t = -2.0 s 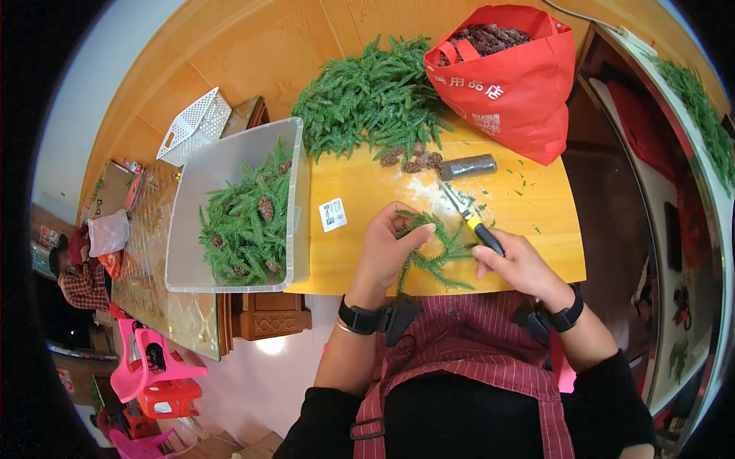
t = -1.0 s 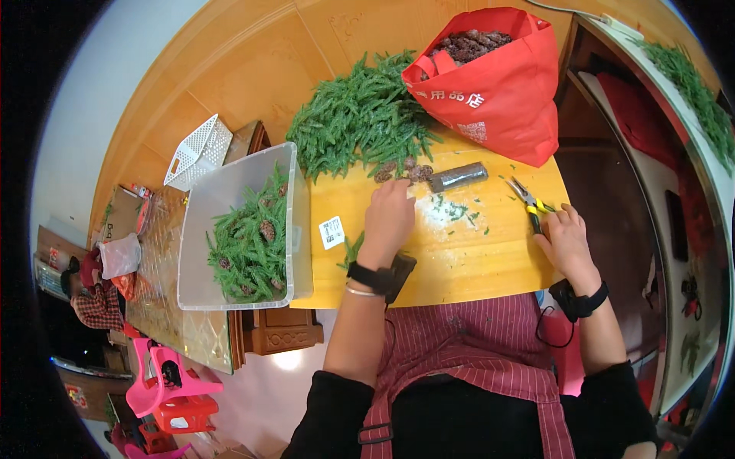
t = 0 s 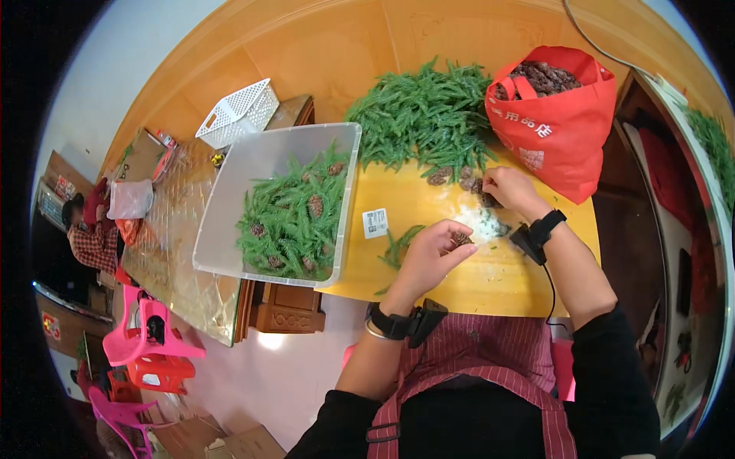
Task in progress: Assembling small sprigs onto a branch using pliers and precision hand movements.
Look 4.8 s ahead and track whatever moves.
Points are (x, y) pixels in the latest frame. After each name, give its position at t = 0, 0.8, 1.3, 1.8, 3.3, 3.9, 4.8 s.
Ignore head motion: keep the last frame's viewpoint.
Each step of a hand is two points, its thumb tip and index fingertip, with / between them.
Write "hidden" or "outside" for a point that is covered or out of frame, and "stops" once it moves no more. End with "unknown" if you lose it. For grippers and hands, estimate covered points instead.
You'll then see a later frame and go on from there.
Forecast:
small brown pine cone: (458, 240) (451, 245) (451, 226) (483, 229) (498, 229) (502, 233) (497, 237)
short thin wire: hidden hidden (495, 160) (499, 234) stops
left hand: (473, 249)/(471, 235) (464, 257)/(461, 237) (446, 235)/(443, 211) (483, 245)/(467, 215) (496, 246)/(482, 216) (496, 251)/(488, 223) (466, 227)/(481, 224)
right hand: (488, 188)/(490, 186) (474, 183)/(475, 181) (514, 158)/(513, 156) (518, 229)/(524, 224) (518, 240)/(530, 238) (519, 236)/(529, 232) (511, 245)/(524, 241)

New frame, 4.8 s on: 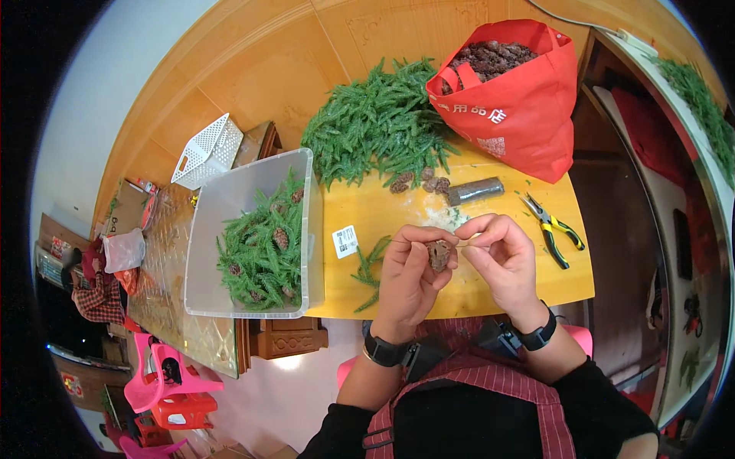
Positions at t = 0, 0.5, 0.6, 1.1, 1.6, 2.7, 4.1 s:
small brown pine cone: (439, 254) (442, 258) (441, 258) (446, 267) (452, 273) (448, 256) (461, 269)
short thin wire: (456, 242) (458, 249) (457, 249) (453, 257) (456, 262) (434, 237) (460, 250)
left hand: (413, 242)/(430, 236) (414, 250)/(434, 245) (415, 250)/(435, 245) (420, 266)/(441, 254) (429, 268)/(446, 257) (448, 267)/(439, 241) (456, 279)/(458, 258)
right hand: (467, 252)/(479, 246) (469, 250)/(467, 246) (468, 249)/(464, 246) (474, 252)/(461, 257) (476, 254)/(468, 258) (464, 262)/(472, 260) (471, 282)/(455, 250)

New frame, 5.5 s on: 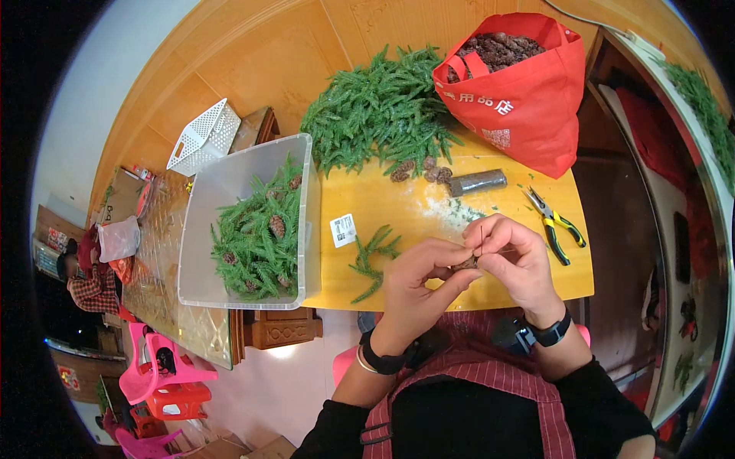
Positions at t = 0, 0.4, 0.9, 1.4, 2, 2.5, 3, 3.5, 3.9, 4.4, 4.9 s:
yellow and black needle-nose pliers: (550, 219) (550, 219) (549, 219) (548, 262) (538, 259) (538, 261) (537, 263) (534, 261) (539, 260) (537, 258) (554, 233)
small brown pine cone: (464, 264) (465, 264) (460, 255) (462, 253) (462, 262) (459, 262) (455, 261) (461, 256) (466, 251) (465, 242) (458, 237)
short thin wire: (474, 252) (478, 252) (468, 241) (473, 239) (479, 243) (477, 245) (476, 242) (473, 237) (481, 232) (480, 228) (468, 226)
left hand: (471, 274)/(467, 255) (474, 268)/(467, 249) (464, 268)/(458, 243) (466, 264)/(455, 239) (466, 272)/(458, 248) (460, 270)/(454, 250) (463, 272)/(453, 252) (448, 251)/(455, 243) (450, 250)/(458, 243) (463, 257)/(457, 232) (454, 242)/(445, 220)
right hand: (477, 261)/(487, 256) (488, 255)/(494, 249) (554, 241)/(561, 220) (554, 281)/(552, 275) (544, 280)/(553, 271) (542, 279)/(556, 273) (537, 282)/(552, 276) (536, 280)/(550, 276) (537, 277)/(554, 274) (538, 277)/(560, 277) (553, 259)/(562, 256)

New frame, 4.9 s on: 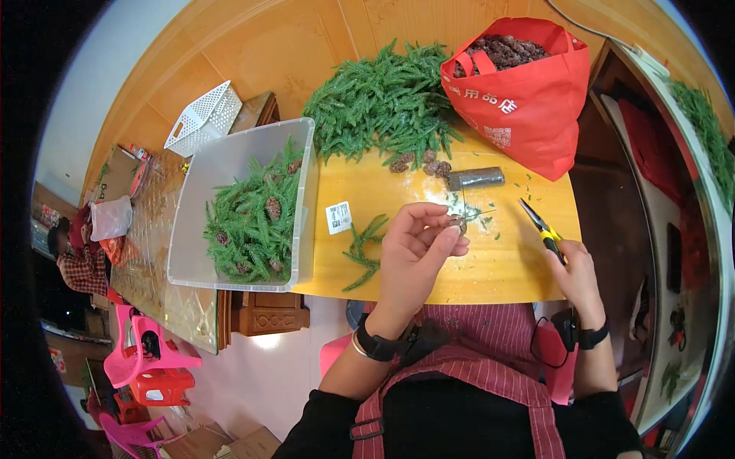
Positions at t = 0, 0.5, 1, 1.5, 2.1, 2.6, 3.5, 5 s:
small ring of green pine sprigs: (369, 248) (369, 248) (372, 247) (441, 222) (473, 225) (477, 225) (483, 219) (487, 196)
small brown pine cone: (456, 226) (491, 249) (488, 245) (485, 252) (497, 245) (491, 248) (493, 245) (504, 233)
short thin wire: (466, 216) (501, 231) (503, 225) (498, 223) (506, 222) (510, 227) hidden hidden
left hand: (452, 231)/(444, 209) (476, 247)/(470, 247) (392, 258)/(374, 252) (434, 255)/(431, 246) (439, 252)/(438, 195) (465, 244)/(465, 212) (464, 229)/(452, 212) (456, 186)/(459, 173)
right hand: (546, 258)/(555, 256) (512, 266)/(504, 243) (494, 245)/(482, 235) (493, 244)/(478, 235) (500, 246)/(488, 235) (503, 239)/(489, 231) (504, 239)/(493, 229) (499, 245)/(495, 210)

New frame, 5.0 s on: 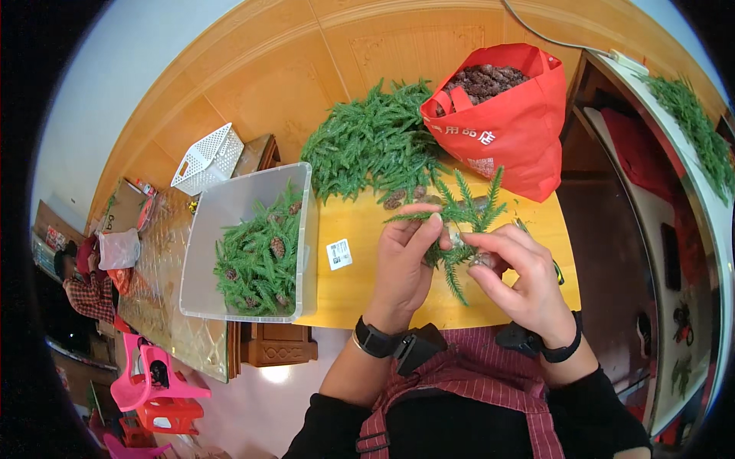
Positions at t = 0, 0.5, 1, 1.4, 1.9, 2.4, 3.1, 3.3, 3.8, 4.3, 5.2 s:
small ring of green pine sprigs: (457, 229) (458, 226) (464, 226) (467, 228) (464, 232) (469, 242) (461, 253) (465, 258) (465, 264) (467, 258) (468, 267)
small brown pine cone: (482, 259) (476, 254) (472, 246) (472, 244) (474, 243) (473, 258) (472, 273) (476, 279) (480, 279) (479, 274) (471, 278)
left hand: (436, 222)/(439, 209) (440, 229)/(435, 211) (449, 240)/(439, 225) (453, 243)/(443, 230) (458, 250)/(451, 231) (467, 267)/(452, 246) (466, 281)/(455, 265) (465, 288)/(460, 273) (473, 288)/(469, 276) (471, 284)/(470, 273) (465, 281)/(463, 261)
right hand: (479, 271)/(472, 240) (476, 265)/(473, 240) (476, 259)/(480, 234) (474, 257)/(494, 232) (472, 257)/(495, 233) (468, 270)/(493, 259) (501, 252)/(492, 237) (492, 249)/(481, 225) (482, 260)/(468, 222) (492, 253)/(477, 227) (489, 259)/(479, 247)

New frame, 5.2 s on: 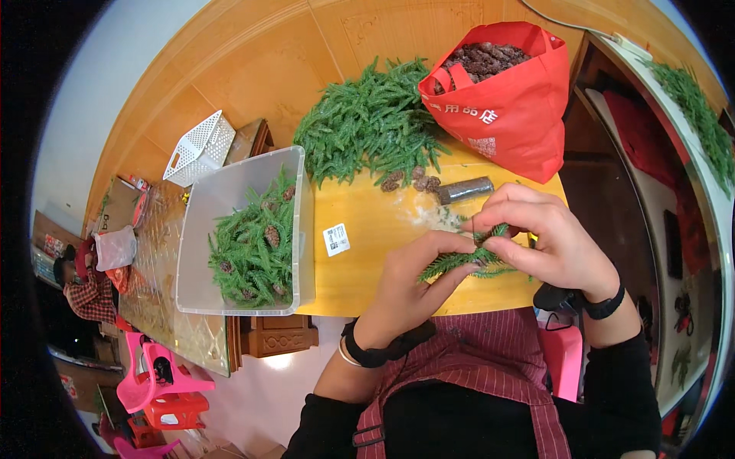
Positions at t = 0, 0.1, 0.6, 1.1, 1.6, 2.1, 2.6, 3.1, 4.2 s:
small ring of green pine sprigs: (473, 255) (473, 256) (471, 262) (472, 245) (477, 267) (482, 282) (486, 289) (489, 285) (494, 264)
small brown pine cone: (477, 266) (477, 268) (476, 273) (475, 274) (475, 275) (482, 283) (485, 290) (492, 288) (494, 272)
left hand: (470, 269)/(467, 249) (470, 272)/(467, 250) (469, 277)/(467, 256) (476, 261)/(474, 242) (472, 274)/(465, 250) (478, 283)/(473, 259) (485, 290)/(484, 267) (490, 289)/(487, 268) (490, 275)/(485, 255)
right hand: (496, 247)/(485, 234) (495, 251)/(485, 238) (488, 271)/(493, 252) (490, 244)/(502, 243) (500, 264)/(488, 242) (499, 266)/(491, 248) (505, 279)/(505, 261) (505, 279)/(510, 259) (530, 235)/(529, 210)

